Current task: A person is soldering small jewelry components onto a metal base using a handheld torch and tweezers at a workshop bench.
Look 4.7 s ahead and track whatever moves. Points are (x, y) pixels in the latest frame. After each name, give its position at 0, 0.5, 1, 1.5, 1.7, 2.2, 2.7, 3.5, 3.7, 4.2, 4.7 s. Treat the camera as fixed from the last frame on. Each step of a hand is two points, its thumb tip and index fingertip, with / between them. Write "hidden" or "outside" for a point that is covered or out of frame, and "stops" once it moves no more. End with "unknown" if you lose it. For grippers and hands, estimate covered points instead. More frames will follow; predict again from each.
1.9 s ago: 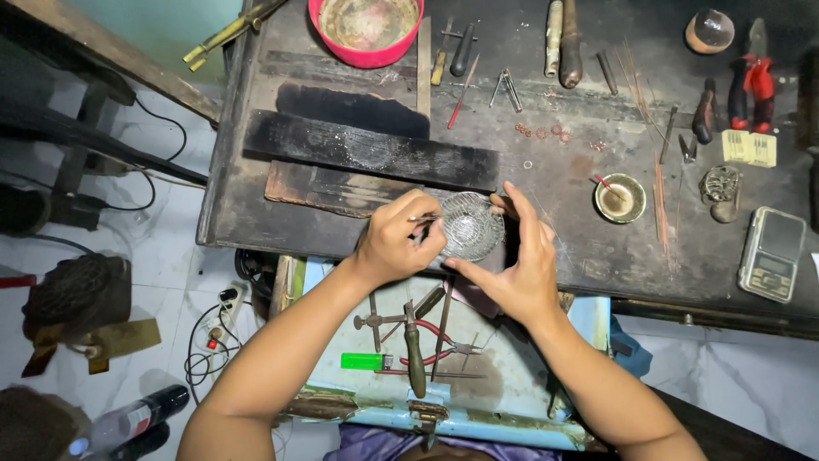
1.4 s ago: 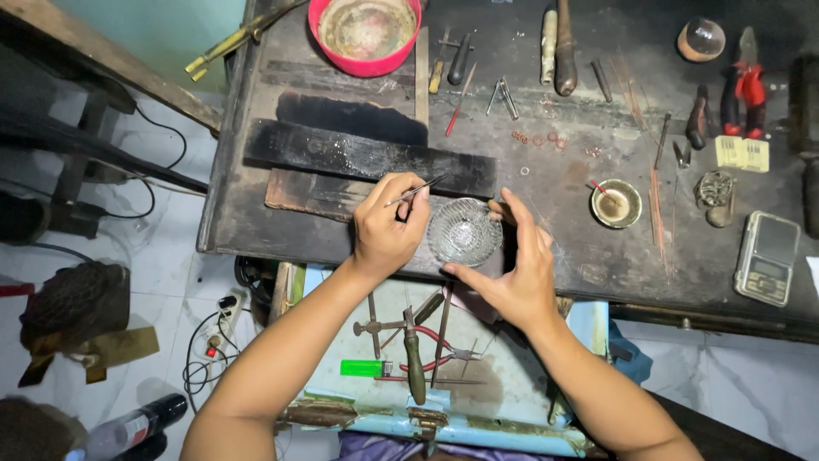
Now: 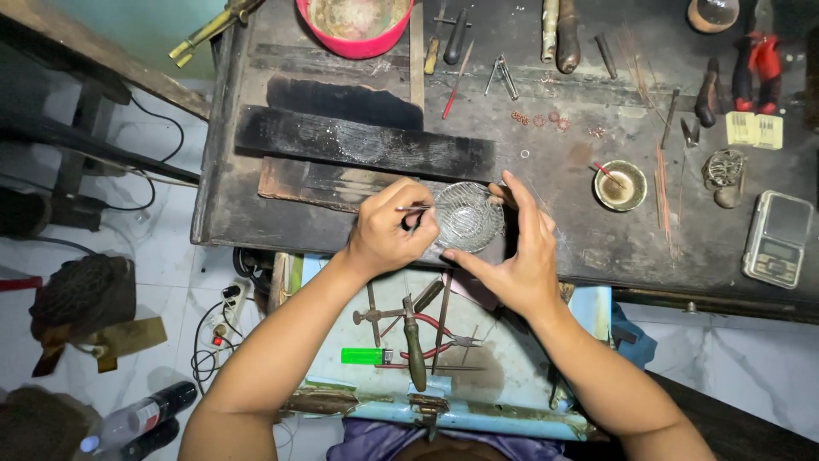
metal tweezers: (421, 207) (417, 185) (416, 179) (416, 180) (414, 196) (419, 199) (424, 177) (419, 195) (419, 194) (396, 189) (326, 187)
left hand: (433, 203)/(432, 206) (429, 177)/(432, 175) (427, 173)/(430, 170) (427, 175)/(431, 174) (435, 189)/(435, 193) (434, 193)/(435, 195) (430, 171)/(432, 170) (435, 190)/(436, 197) (434, 192)/(434, 196) (410, 179)/(410, 183) (343, 170)/(344, 170)

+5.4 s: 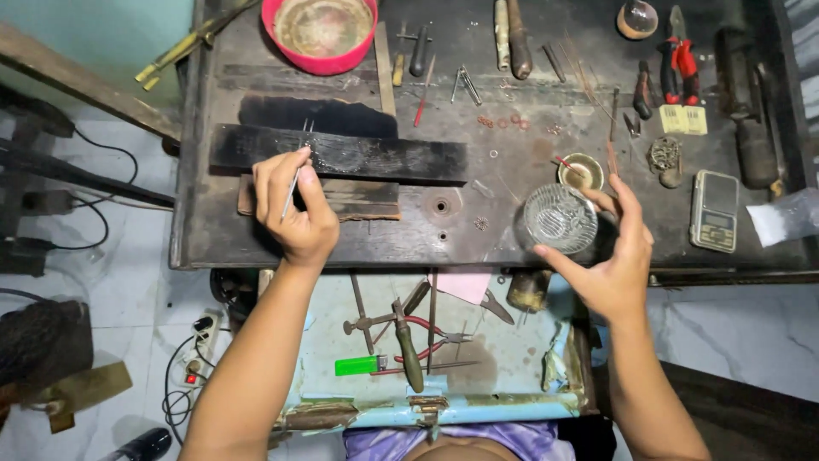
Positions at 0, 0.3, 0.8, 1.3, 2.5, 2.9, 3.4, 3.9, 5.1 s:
metal tweezers: (297, 169) (298, 170) (207, 183) (198, 179) (212, 188) (255, 233) (397, 302) (458, 311) hidden
ribbed clear glass dish: (559, 219) (563, 237) (557, 244) stops
long black charcoal block: (339, 154) (339, 154) (339, 154) (362, 150) (380, 155) (381, 134) (401, 112) (343, 137) (321, 188)
left hand: (305, 165)/(313, 151) (304, 165)/(309, 149) (202, 168)/(191, 139) (203, 168)/(188, 136) (213, 174)/(201, 142) (258, 211)/(251, 173) (408, 282)/(411, 263) (463, 317)/(475, 300) (167, 178)/(190, 169)
right hand: (536, 247)/(612, 175) (541, 262)/(614, 195) (469, 215)/(502, 159) (465, 173)/(497, 131) (488, 144)/(521, 121) (448, 57)/(526, 22) (406, 2)/outside (259, 64)/outside (420, 257)/(414, 197)

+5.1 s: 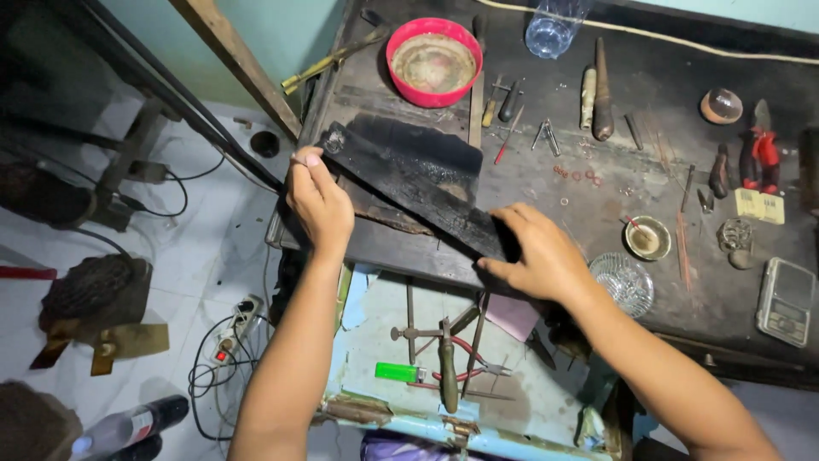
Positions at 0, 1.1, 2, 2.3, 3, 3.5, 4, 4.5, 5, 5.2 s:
metal tweezers: hidden (327, 197) (381, 165) stops
long black charcoal block: (416, 192) (450, 180) stops
small copper jewelry piece: hidden (541, 256) (448, 187) stops
left hand: (311, 157)/(325, 154) (348, 181)/(362, 155) (393, 172)/(396, 148) stops
right hand: (491, 268)/(493, 215) (545, 271)/(543, 246) (457, 192)/(452, 183) stops

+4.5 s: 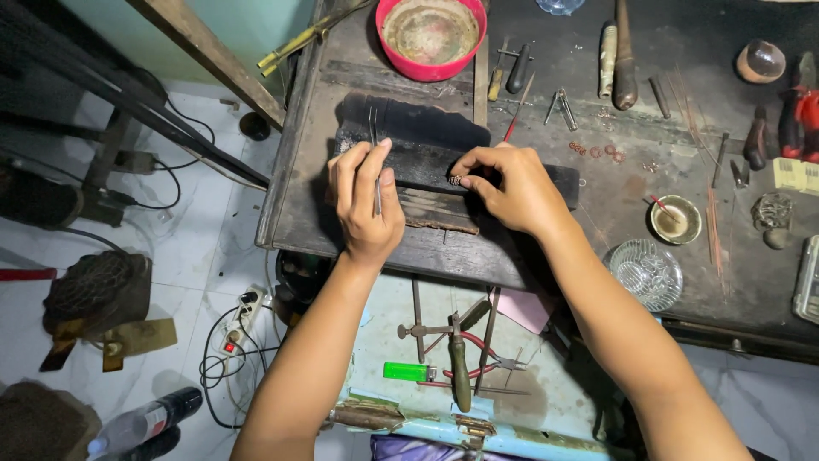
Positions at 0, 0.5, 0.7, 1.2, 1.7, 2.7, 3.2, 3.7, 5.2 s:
metal tweezers: (375, 160) (377, 161) (378, 165) (375, 168) (416, 193) (466, 249) (473, 262) stops
ribbed clear glass dish: (644, 275) (644, 275) (644, 275) (645, 275) (646, 275) (509, 245) stops
left hand: (390, 170)/(392, 140) (391, 171)/(395, 142) (390, 173)/(395, 144) (394, 171)/(388, 153) (431, 182)/(420, 177) (486, 243)/(483, 235) (485, 256)/(482, 258) stops
right hand: (464, 181)/(459, 171) (462, 180)/(455, 170) (463, 184)/(455, 174) (590, 212)/(600, 174) (615, 300)/(675, 247) (483, 274)/(542, 218) stops

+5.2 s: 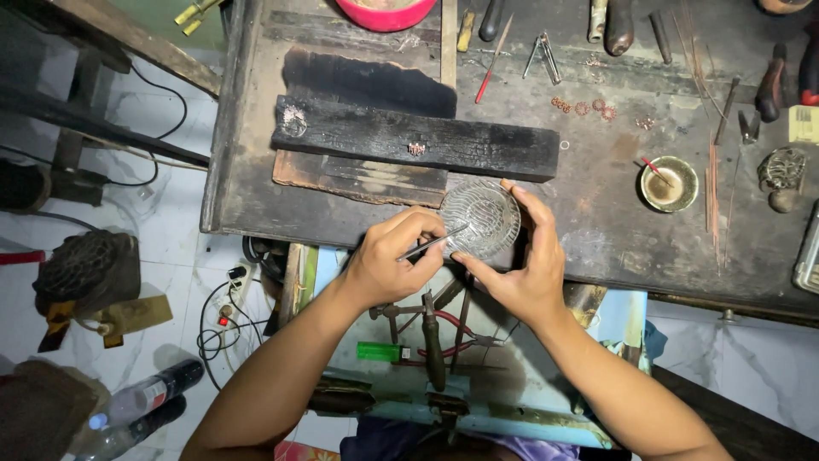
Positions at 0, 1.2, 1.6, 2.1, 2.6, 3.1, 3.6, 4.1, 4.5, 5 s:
metal tweezers: (431, 243) (366, 178) (371, 176) (376, 176) (377, 176) (375, 175) (376, 176) (376, 213) (429, 229) (465, 314)
ribbed clear glass dish: (479, 219) (481, 218) (482, 219) (483, 219) (482, 218) (483, 220) (483, 219) (497, 222) (595, 226) (607, 231)
left hand: (443, 237)/(444, 234) (376, 167)/(371, 176) (379, 165)/(375, 170) (383, 166)/(382, 170) (385, 165)/(383, 169) (384, 164)/(382, 168) (386, 164)/(384, 168) (398, 193)/(396, 199) (435, 232)/(433, 224) (451, 354)/(452, 325)
right hand: (452, 251)/(514, 190) (452, 251)/(514, 189) (453, 249)/(514, 190) (454, 249)/(516, 190) (454, 249)/(516, 189) (455, 249)/(517, 189) (454, 249)/(516, 190) (470, 260)/(535, 193) (555, 256)/(662, 204) (462, 334)/(454, 330)

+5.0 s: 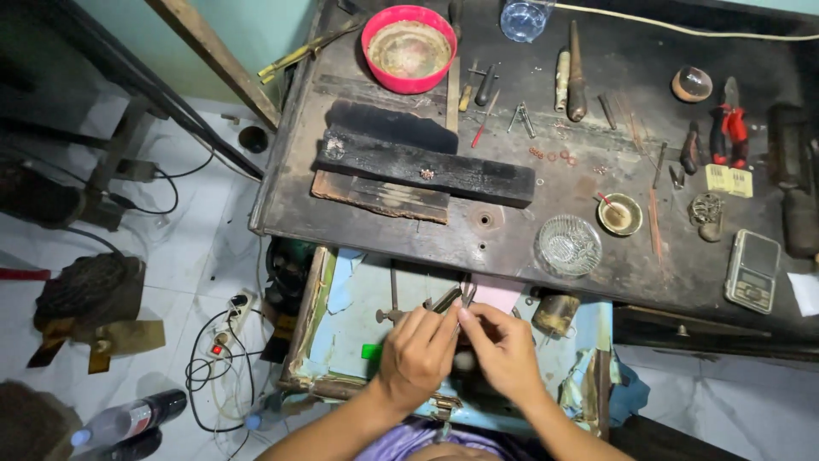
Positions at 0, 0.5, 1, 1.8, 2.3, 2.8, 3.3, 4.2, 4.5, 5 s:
metal tweezers: (465, 305) (490, 245) (489, 237) (496, 243) stops
light blue tool drawer: (448, 341) (452, 346) (456, 330) (464, 306) (467, 287) (457, 294) stops
green lighter: (371, 351) (371, 351) (371, 351) (371, 351) (371, 351) (371, 351) (411, 272) (411, 250) (442, 234) (407, 290)
handheld soldering torch: hidden hidden hidden hidden (78, 150) (294, 258) (447, 245) (470, 283) (463, 283) (452, 278)
left hand: (455, 324)/(458, 297) (413, 417)/(414, 400) (420, 386)/(416, 372) (202, 160)/(220, 155) (100, 163)/(101, 162) (335, 306)/(336, 291) (403, 282)/(406, 273) (403, 238)/(425, 237) (430, 207)/(446, 240) (422, 285)/(403, 282)
right hand: (463, 317)/(455, 317) (494, 249)/(494, 235) (485, 243)/(494, 222) (422, 305)/(423, 307) (434, 295)/(433, 297) (353, 349)/(368, 291) (455, 307)/(441, 293) (453, 349)/(483, 297) (446, 354)/(474, 298) (434, 348)/(459, 291)

